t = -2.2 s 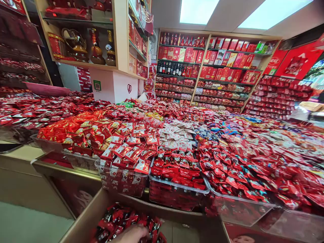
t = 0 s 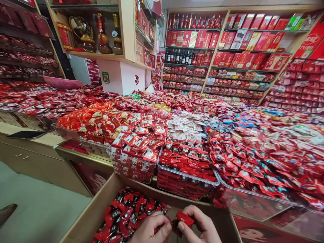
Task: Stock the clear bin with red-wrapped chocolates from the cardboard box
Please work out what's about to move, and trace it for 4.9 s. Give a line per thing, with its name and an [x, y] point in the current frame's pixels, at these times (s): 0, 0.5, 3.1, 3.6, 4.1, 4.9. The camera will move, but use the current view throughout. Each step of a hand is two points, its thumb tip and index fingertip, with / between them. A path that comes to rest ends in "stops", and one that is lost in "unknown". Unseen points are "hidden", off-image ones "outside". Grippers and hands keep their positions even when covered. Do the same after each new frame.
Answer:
red and black wrapped chocolate: [181, 222] [213, 165] [171, 160] [201, 161] [200, 165] [194, 162]
left hand: [171, 224]/[173, 231] [165, 232]/[168, 238] unknown
right hand: [180, 223]/[182, 225] [223, 169]/[218, 164] [178, 160]/[176, 161] [203, 156]/[200, 157] [203, 160]/[200, 162] [198, 161]/[197, 164]

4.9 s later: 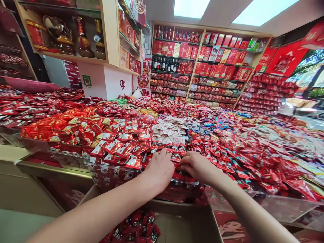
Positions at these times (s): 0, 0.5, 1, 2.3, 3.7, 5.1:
red and black wrapped chocolate: [177, 167] [175, 169] [157, 168] [172, 166] [161, 159] [167, 165]
left hand: [168, 166]/[168, 170] [168, 169]/[167, 173] [151, 149]/[154, 146] [168, 175]/[166, 177] [168, 160]/[167, 161] [163, 165]/[168, 162]
right hand: [180, 166]/[179, 168] [182, 167]/[181, 169] [156, 164]/[157, 165] [175, 160]/[175, 162] [162, 169]/[163, 167] [173, 162]/[172, 163]

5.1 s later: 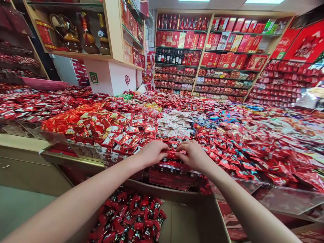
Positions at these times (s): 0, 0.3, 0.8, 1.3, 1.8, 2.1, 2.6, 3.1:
red and black wrapped chocolate: hidden hidden hidden hidden [155, 203] [157, 202] [180, 162] [159, 149]
left hand: [167, 155]/[172, 153] [166, 154]/[169, 153] [147, 201]/[152, 203] [137, 216]/[143, 211] [153, 202]/[155, 190] [154, 197]/[157, 190] [152, 160]/[158, 155] [154, 159]/[157, 160]
right hand: [177, 153]/[176, 154] [178, 172]/[175, 174] [159, 236]/[154, 208] unknown

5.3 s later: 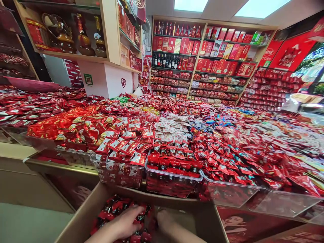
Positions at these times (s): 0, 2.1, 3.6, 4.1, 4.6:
red and black wrapped chocolate: hidden [159, 200] [155, 148] [155, 149] [154, 152]
left hand: [140, 227]/[147, 211] [157, 202]/[154, 189] unknown
right hand: [156, 224]/[153, 224] [164, 210]/[163, 209] [156, 152]/[157, 147] [158, 151]/[158, 152] [158, 153]/[157, 154]

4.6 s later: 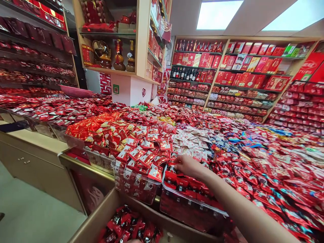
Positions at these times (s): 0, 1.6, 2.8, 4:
red and black wrapped chocolate: hidden [158, 242] [177, 237] [182, 165]
left hand: [139, 213]/[141, 208] outside/[171, 240] outside/[169, 233] [178, 173]/[179, 175]
right hand: [177, 167]/[176, 168] [164, 232]/[168, 238] [187, 235]/[186, 230] [186, 164]/[183, 164]

